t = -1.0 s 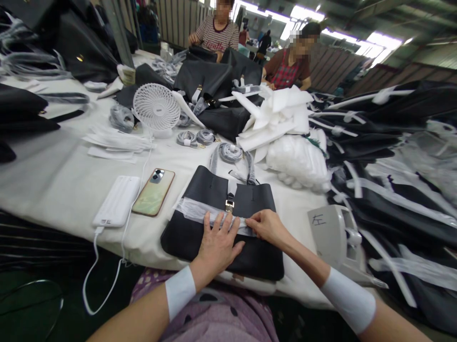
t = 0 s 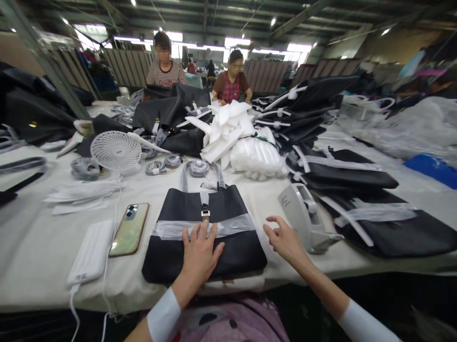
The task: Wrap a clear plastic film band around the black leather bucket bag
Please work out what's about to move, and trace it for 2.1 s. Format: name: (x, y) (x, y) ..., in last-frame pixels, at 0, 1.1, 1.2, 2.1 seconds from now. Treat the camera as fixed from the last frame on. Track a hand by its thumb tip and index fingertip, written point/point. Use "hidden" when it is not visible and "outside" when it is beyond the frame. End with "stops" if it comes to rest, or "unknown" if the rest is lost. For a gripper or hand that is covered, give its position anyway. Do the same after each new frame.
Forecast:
left hand: (219, 240)/(217, 224) (234, 235)/(235, 220) (251, 235)/(256, 222) (258, 217)/(258, 228)
right hand: (263, 225)/(264, 223) (271, 255)/(263, 247) (272, 255)/(264, 248) (263, 242)/(255, 238)

